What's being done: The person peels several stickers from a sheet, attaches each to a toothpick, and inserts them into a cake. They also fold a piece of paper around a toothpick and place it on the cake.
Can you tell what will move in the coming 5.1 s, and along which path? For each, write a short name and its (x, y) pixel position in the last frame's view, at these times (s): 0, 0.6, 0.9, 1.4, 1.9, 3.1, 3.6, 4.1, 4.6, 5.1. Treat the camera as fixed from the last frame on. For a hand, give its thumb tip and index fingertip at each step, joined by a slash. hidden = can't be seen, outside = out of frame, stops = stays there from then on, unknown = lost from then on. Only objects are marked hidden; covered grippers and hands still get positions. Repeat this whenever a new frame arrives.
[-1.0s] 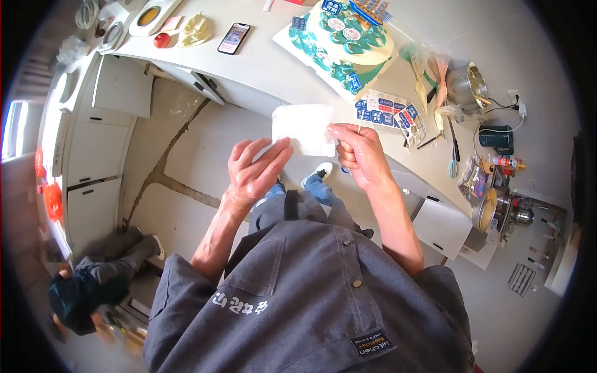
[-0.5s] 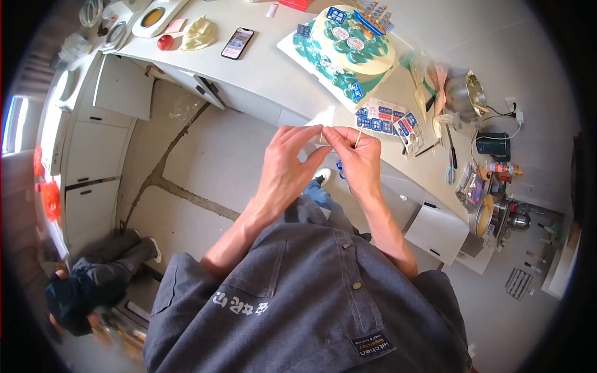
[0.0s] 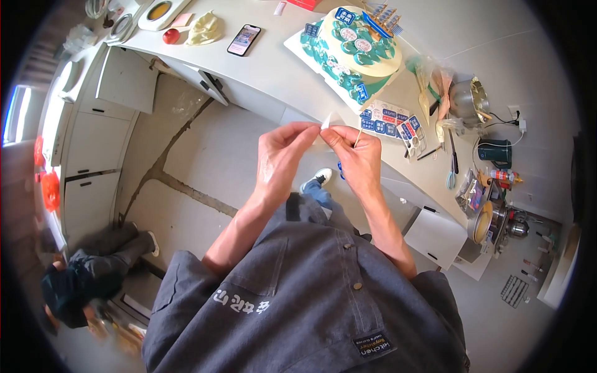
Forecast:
white paper piece: (326, 122) (327, 126) (324, 131) (335, 130) (332, 128) (334, 131) (336, 135) (337, 139) (345, 137) (350, 139)
wooden toothpick: (358, 138) (355, 148) (346, 144) (333, 136) (329, 137) (335, 142) (350, 141) (336, 143) stops
small clear adhesive strip: hidden hidden hidden hidden hidden hidden (301, 148) (309, 152) (317, 157) (325, 161)
left hand: (314, 131)/(319, 130) (309, 126)/(312, 125) (315, 130)/(313, 128) (324, 133)/(318, 128) (324, 135)/(321, 131) (321, 138)/(322, 129) (301, 132)/(303, 127) (324, 138)/(324, 136) (324, 140)/(328, 141) (323, 137)/(326, 141)
right hand: (324, 130)/(323, 131) (326, 135)/(319, 137) (351, 144)/(345, 134) (336, 150)/(334, 139) (333, 151)/(330, 145) (347, 147)/(335, 156) (357, 150)/(343, 157) (343, 152)/(338, 155) (341, 156)/(341, 156) (339, 153)/(329, 157)

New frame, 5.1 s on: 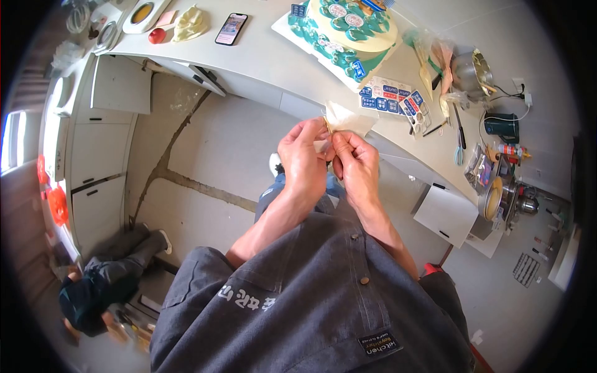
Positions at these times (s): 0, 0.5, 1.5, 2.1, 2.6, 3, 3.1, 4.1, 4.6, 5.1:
white paper piece: (347, 119) (333, 123) hidden hidden hidden (363, 95) (370, 89) (403, 99) stops
wooden toothpick: (328, 127) (343, 119) (431, 167) hidden hidden hidden hidden (483, 102) (482, 108) (479, 111)
partly used sticker sheet with mustache: (416, 111) (416, 111) (416, 111) (408, 115) (412, 116) (425, 103) (431, 98) (462, 135) (463, 139) (457, 129)
left hand: (318, 120)/(321, 124) (318, 126)/(323, 128) (366, 112)/(370, 110) (397, 119)/(400, 113) (383, 125)/(382, 121) (375, 114)/(372, 110) (387, 105)/(383, 100) (473, 108)/(472, 107) (476, 119)/(477, 115) (469, 117)/(469, 110)
right hand: (336, 135)/(326, 140) (350, 127)/(338, 133) (425, 164)/(417, 165) (421, 101)/(425, 98) (421, 99)/(421, 102) (441, 90)/(439, 92) (447, 89)/(445, 91) (476, 103)/(473, 107) (476, 111)/(472, 112) (476, 106)/(470, 105)

